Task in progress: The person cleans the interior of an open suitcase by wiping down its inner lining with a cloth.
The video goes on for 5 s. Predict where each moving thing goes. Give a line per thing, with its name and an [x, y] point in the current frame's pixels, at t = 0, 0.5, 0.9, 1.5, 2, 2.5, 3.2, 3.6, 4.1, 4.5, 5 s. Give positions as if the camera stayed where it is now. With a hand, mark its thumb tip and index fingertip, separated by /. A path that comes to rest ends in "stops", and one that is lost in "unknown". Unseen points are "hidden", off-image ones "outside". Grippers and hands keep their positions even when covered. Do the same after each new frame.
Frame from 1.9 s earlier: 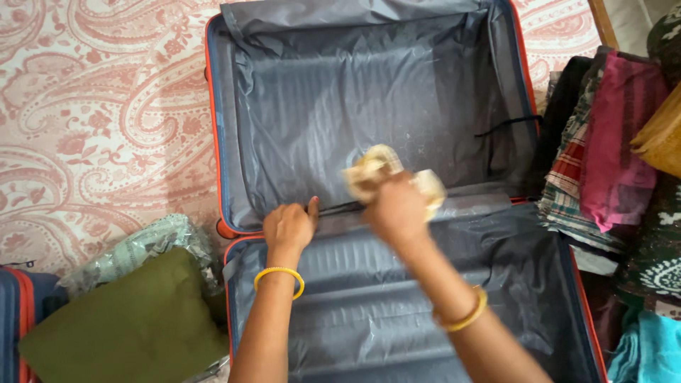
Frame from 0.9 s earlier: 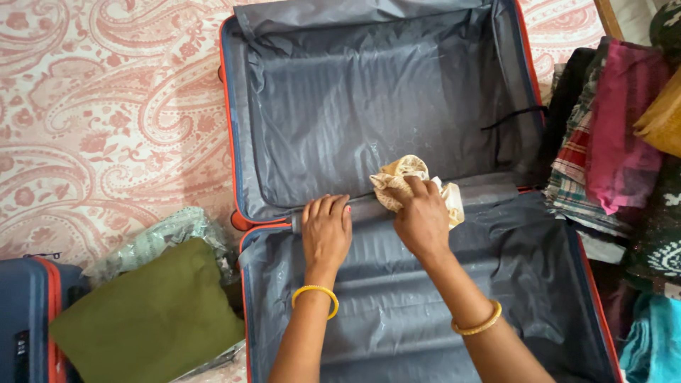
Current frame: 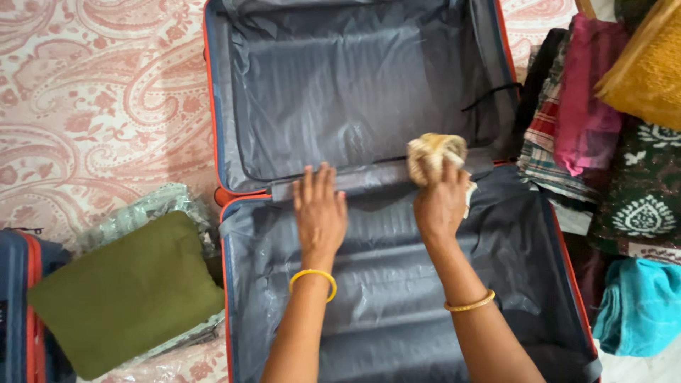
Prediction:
cream patterned cleaning cloth: [438, 162] [447, 163] [458, 172] [385, 176] [312, 192] [278, 214] [252, 264] [267, 239] [266, 287] [266, 312] [282, 319]
left hand: [340, 193]/[327, 168] [368, 205]/[366, 173] [326, 212]/[309, 179] [286, 217]/[278, 181] [291, 228]/[276, 188] [245, 229]/[248, 197] [235, 232]/[247, 203] [247, 245]/[255, 230] [254, 260]/[258, 250] [252, 262]/[251, 256] [258, 287]/[254, 282]
right hand: [424, 191]/[418, 156] [440, 196]/[429, 169] [433, 189]/[449, 163] [368, 216]/[368, 181] [312, 227]/[300, 205] [281, 237]/[268, 212] [257, 276]/[247, 253] [264, 259]/[259, 234] [268, 302]/[253, 278] [263, 337]/[251, 313] [269, 351]/[254, 334]

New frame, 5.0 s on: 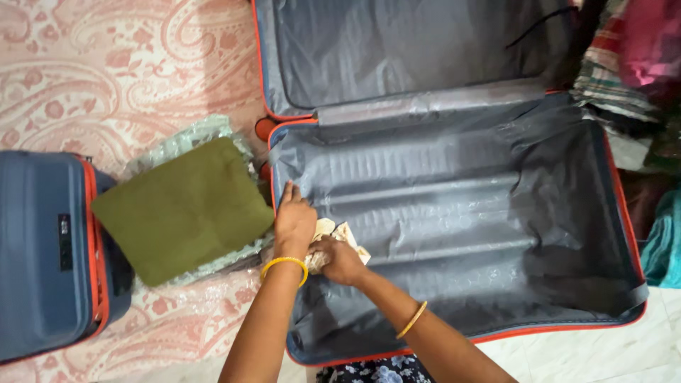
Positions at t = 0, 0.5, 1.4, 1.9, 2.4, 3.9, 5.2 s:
cream patterned cleaning cloth: [333, 242] [336, 251] [345, 285] [362, 285] [406, 273] [490, 249] [560, 210]
left hand: [309, 212]/[304, 210] [314, 236]/[307, 227] [321, 274]/[313, 271] [334, 281]/[326, 262] [355, 303]/[344, 283] [421, 284]/[407, 252] [483, 262]/[487, 227]
right hand: [322, 269]/[308, 253] [337, 279]/[315, 277] [355, 304]/[335, 301] [367, 306]/[340, 309] [402, 289]/[396, 289] [475, 258]/[472, 249] [547, 228]/[542, 219]

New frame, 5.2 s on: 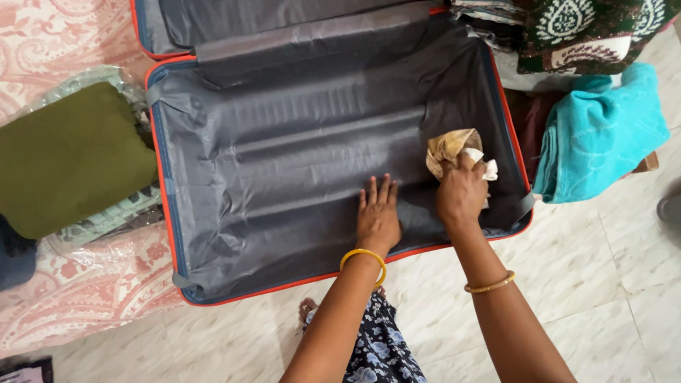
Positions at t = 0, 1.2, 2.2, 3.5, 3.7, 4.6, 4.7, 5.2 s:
cream patterned cleaning cloth: [458, 155] [353, 166] [283, 177] [341, 104] [359, 108] [449, 83] [456, 86] [488, 159]
left hand: [389, 217]/[392, 181] [328, 211]/[317, 184] [259, 219]/[234, 190] [286, 184]/[282, 147] [295, 183]/[288, 143] [346, 173]/[335, 124] [348, 174]/[335, 124] [356, 187]/[343, 141]
right hand: [446, 175]/[443, 167] [344, 187]/[337, 165] [274, 202]/[254, 182] [345, 125]/[332, 112] [352, 128]/[342, 122] [432, 105]/[433, 93] [442, 110]/[447, 95] [456, 160]/[467, 152]

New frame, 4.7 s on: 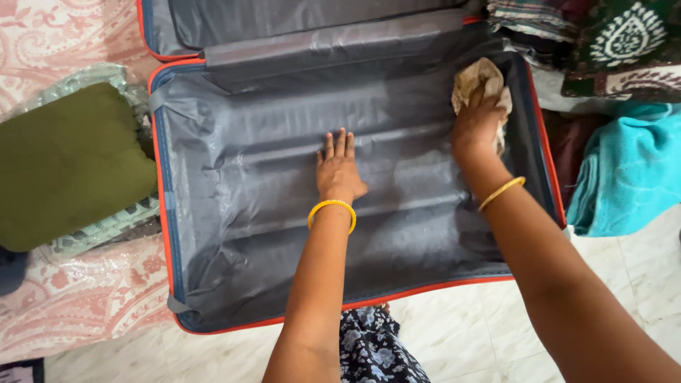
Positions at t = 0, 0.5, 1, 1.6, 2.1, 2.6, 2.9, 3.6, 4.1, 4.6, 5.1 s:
cream patterned cleaning cloth: [481, 91] [511, 174] [513, 213] [368, 274] [353, 271] [285, 287] [267, 278] [263, 319] [394, 293] [387, 298] [391, 261]
left hand: [360, 186]/[349, 131] [369, 201]/[356, 150] [360, 245]/[358, 197] [323, 254]/[326, 221] [318, 283]/[318, 273] [251, 303]/[250, 298] [221, 281]/[227, 270] [239, 291]/[236, 276] [281, 306]/[281, 303] [287, 307]/[284, 293] [314, 286]/[305, 272]
right hand: [464, 117]/[470, 101] [476, 173]/[489, 164] [485, 215]/[491, 208] [349, 282]/[362, 268] [331, 286]/[339, 278] [273, 297]/[277, 277] [252, 302]/[248, 279] [276, 350]/[250, 346] [374, 304]/[377, 292] [397, 315]/[382, 317] [397, 288]/[383, 269]

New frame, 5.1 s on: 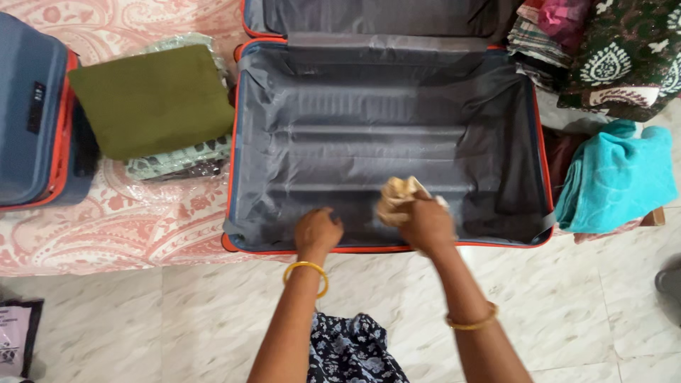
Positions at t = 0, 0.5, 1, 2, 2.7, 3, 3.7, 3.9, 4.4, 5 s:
cream patterned cleaning cloth: [404, 202] [427, 222] [484, 203] [532, 211] [558, 176] [554, 176] [561, 179] [556, 188] [505, 149] [413, 113]
left hand: [337, 219]/[330, 211] [398, 233]/[404, 224] [445, 219]/[445, 198] [500, 227]/[500, 224] [496, 192]/[513, 155] [512, 209]/[522, 169] [506, 213]/[511, 177] [517, 203]/[529, 165] [449, 167]/[452, 132] [317, 140]/[318, 115]
right hand: [406, 223]/[397, 210] [420, 233]/[409, 225] [465, 218]/[469, 216] [518, 224]/[522, 222] [543, 186]/[543, 186] [549, 187]/[549, 189] [550, 189]/[559, 189] [545, 179]/[561, 199] [499, 158]/[503, 138] [385, 114]/[405, 98]

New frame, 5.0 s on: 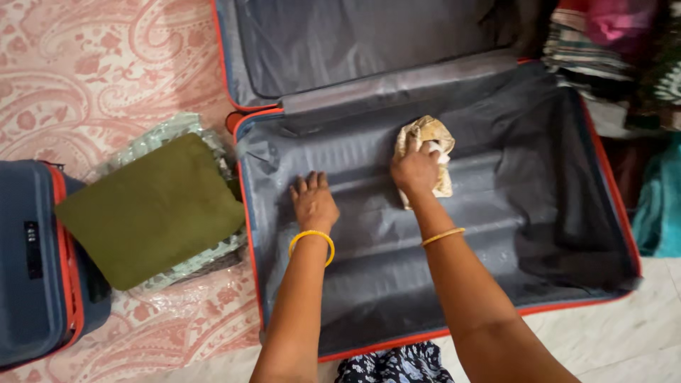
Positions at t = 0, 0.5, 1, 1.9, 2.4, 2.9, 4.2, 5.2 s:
cream patterned cleaning cloth: [426, 148] [299, 146] [364, 86] [482, 60] [280, 99] [238, 76] outside outside
left hand: [326, 199]/[321, 170] [294, 188]/[284, 179] [267, 167]/[260, 142] [282, 141]/[266, 97] [297, 143]/[241, 105] [300, 138]/[239, 108] [266, 60]/[229, 17] outside
right hand: [394, 154]/[413, 131] [301, 162]/[292, 149] [372, 116]/[358, 93] [467, 69]/[463, 54] [283, 115]/[258, 104] [259, 94]/[242, 89] [258, 22]/outside outside

